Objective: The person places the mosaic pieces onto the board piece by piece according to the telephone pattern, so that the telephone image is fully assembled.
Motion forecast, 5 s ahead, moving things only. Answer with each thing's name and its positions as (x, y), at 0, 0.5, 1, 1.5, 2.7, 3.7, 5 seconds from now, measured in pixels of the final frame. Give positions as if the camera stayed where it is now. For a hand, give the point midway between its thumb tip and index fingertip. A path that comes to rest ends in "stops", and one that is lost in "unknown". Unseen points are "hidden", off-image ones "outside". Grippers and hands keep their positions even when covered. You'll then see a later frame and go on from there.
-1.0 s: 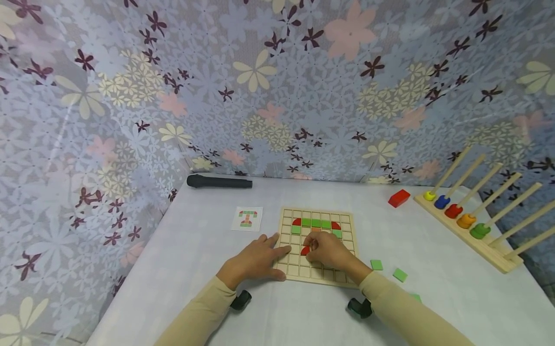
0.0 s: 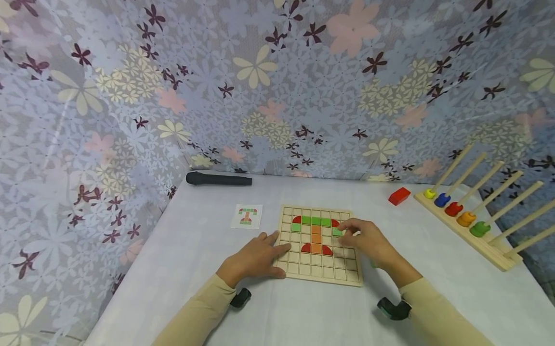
green square mosaic tile: (416, 297) (416, 297) (416, 297) (415, 298) (415, 274) (377, 255) (328, 260)
right hand: (344, 233) (405, 252) (420, 285) (415, 297) (415, 265) (380, 255) (333, 261)

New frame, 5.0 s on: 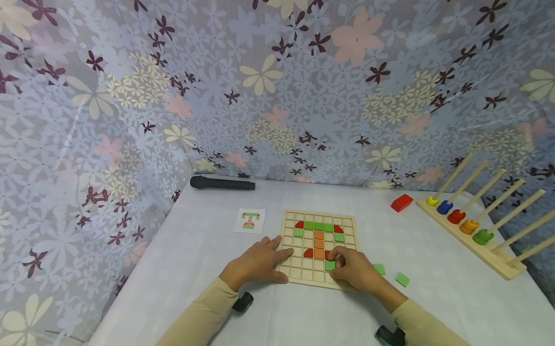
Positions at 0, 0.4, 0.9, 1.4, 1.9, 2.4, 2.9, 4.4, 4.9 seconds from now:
green square mosaic tile: (402, 279) (402, 279) (402, 279) (402, 279) (401, 279) (400, 278) (403, 273) (353, 246) (332, 251)
right hand: (336, 266) (347, 262) (399, 263) (409, 278) (404, 278) (402, 276) (403, 268) (358, 244) (337, 250)

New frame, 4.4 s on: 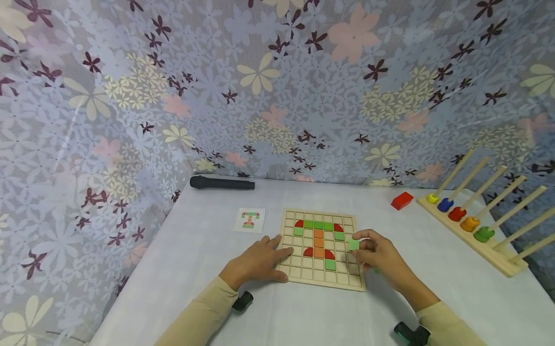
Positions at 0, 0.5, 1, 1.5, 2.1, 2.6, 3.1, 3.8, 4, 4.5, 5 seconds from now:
green square mosaic tile: (353, 245) (332, 250) (318, 261) stops
right hand: (357, 243) (336, 249) (325, 262) (327, 263) (343, 262) (387, 252) (386, 258) (382, 265) (383, 266) (386, 267) (384, 260)

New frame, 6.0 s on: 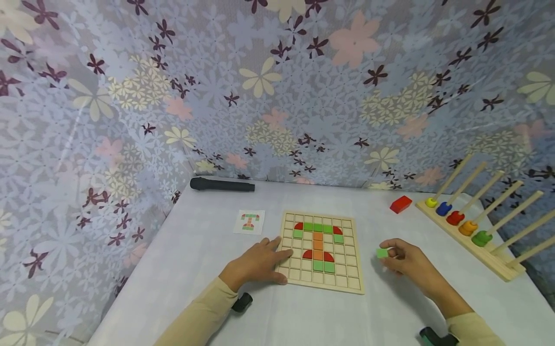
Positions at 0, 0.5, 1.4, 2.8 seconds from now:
green square mosaic tile: (382, 253) (368, 249) (324, 248) (307, 264)
right hand: (384, 252) (372, 247) (331, 246) (330, 254)

